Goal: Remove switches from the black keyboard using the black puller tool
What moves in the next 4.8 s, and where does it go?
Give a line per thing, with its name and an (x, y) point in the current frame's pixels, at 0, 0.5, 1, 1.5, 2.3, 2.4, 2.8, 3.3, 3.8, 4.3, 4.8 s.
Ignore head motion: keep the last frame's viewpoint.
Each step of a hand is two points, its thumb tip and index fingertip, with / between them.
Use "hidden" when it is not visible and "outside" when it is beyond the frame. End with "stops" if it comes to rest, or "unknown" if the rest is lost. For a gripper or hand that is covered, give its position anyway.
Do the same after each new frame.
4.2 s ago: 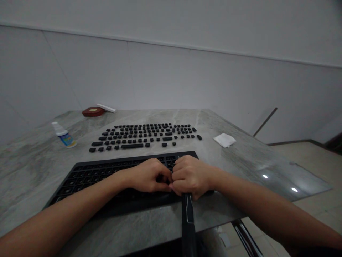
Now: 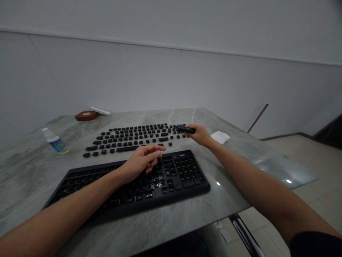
black puller tool: (185, 129) (176, 141) (179, 133) (181, 186) (184, 202) (185, 205) (187, 215) (183, 212) (181, 216) (177, 193) (185, 197)
left hand: (162, 153)/(165, 151) (162, 154)/(165, 152) (163, 155)/(164, 156) (175, 185)/(170, 184) (176, 185)/(176, 187) (176, 186)/(177, 186) (176, 193)/(178, 190) (174, 191)/(177, 189) (174, 190)/(173, 191) (172, 185)/(170, 186) (179, 189)/(177, 189)
right hand: (182, 134)/(181, 132) (177, 145)/(175, 144) (176, 136)/(179, 140) (169, 184)/(177, 180) (180, 185)/(182, 183) (180, 186)/(181, 183) (182, 198)/(181, 191) (178, 192)/(183, 188) (178, 190)/(184, 189) (179, 184)/(184, 185) (181, 181)/(194, 184)

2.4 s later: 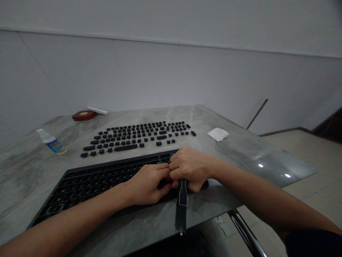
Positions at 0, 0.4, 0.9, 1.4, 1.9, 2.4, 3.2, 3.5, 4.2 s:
black puller tool: (182, 203) (184, 213) (181, 209) (178, 213) (175, 191) (183, 194) (181, 166) (182, 167) (177, 175)
left hand: (173, 184)/(174, 184) (173, 190)/(175, 188) (172, 189)/(175, 187) (171, 188)/(170, 189) (170, 183)/(168, 184) (176, 187)/(175, 187) (170, 170)/(172, 174) (168, 161)/(164, 157) (166, 159)/(165, 151)
right hand: (178, 184)/(179, 181) (180, 195)/(179, 189) (176, 190)/(180, 185) (175, 188)/(182, 187) (177, 182)/(182, 183) (178, 179)/(192, 182) (176, 159)/(183, 168) (172, 156)/(164, 154) (169, 160)/(165, 156)

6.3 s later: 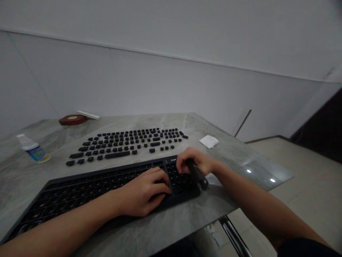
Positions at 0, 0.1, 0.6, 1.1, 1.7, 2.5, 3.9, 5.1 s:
black puller tool: (196, 173) (191, 194) (187, 231) (180, 197) (187, 225) (181, 179) (180, 153) (171, 169)
left hand: (162, 195)/(172, 196) (163, 196)/(172, 197) (164, 200)/(167, 203) (165, 199)/(178, 196) (165, 199)/(171, 200) (177, 191)/(173, 196) (170, 177)/(173, 176) (167, 174)/(168, 171)
right hand: (185, 172)/(181, 173) (186, 185)/(180, 186) (171, 207)/(180, 206) (181, 186)/(179, 185) (176, 201)/(181, 202) (179, 179)/(181, 179) (169, 157)/(168, 163) (170, 172)/(166, 171)

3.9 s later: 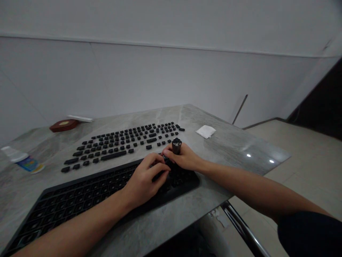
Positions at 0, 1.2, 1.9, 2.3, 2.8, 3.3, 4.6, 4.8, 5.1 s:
black puller tool: (176, 147) (168, 164) (177, 139) (175, 137) (175, 136) (174, 136) (190, 182) (176, 165) (166, 161)
left hand: (167, 172)/(170, 171) (164, 170)/(165, 166) (169, 185)/(177, 185) (170, 185)/(176, 184) (171, 186)/(174, 186) (171, 185)/(174, 186) (171, 186)/(170, 188) stops
right hand: (164, 152)/(165, 158) (167, 167)/(164, 166) (182, 142)/(180, 143) (179, 140)/(177, 142) (178, 139)/(176, 140) (176, 139)/(176, 141) (177, 175)/(188, 171) (177, 172)/(187, 170) (177, 171)/(182, 173)

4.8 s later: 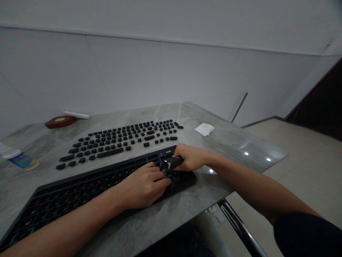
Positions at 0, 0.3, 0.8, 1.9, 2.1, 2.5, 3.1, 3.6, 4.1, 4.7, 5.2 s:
black puller tool: (173, 163) (163, 159) (162, 161) (176, 159) (182, 176) (195, 197) (190, 202) (198, 216) (206, 183) (199, 157) (216, 175)
left hand: (167, 184)/(167, 186) (167, 184)/(167, 186) (167, 184)/(167, 187) (165, 183)/(163, 186) (166, 184)/(161, 187) (167, 189)/(178, 184) (167, 193)/(180, 183) (167, 193)/(179, 183) (167, 193)/(183, 183) (186, 177)/(184, 183) (183, 166)/(188, 168)
right hand: (174, 170)/(184, 168) (174, 169)/(178, 171) (173, 168)/(174, 172) (180, 164)/(187, 164) (177, 170)/(187, 168) (179, 175)/(187, 177) (180, 179)/(184, 179) (181, 191)/(193, 192) (179, 171)/(194, 175) (178, 161)/(190, 169) (188, 151)/(200, 164)

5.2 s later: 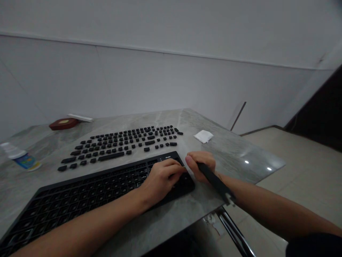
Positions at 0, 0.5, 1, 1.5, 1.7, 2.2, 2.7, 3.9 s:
black puller tool: (214, 181) (220, 140) (221, 129) (220, 129) (219, 129) stops
left hand: (182, 172)/(187, 174) (193, 140)/(193, 139) (187, 145)/(190, 147) (185, 145)/(191, 141) (184, 144)/(186, 144) (181, 143)/(183, 142) stops
right hand: (187, 157)/(198, 170) (207, 129)/(209, 142) (208, 127)/(209, 138) (207, 127)/(208, 138) stops

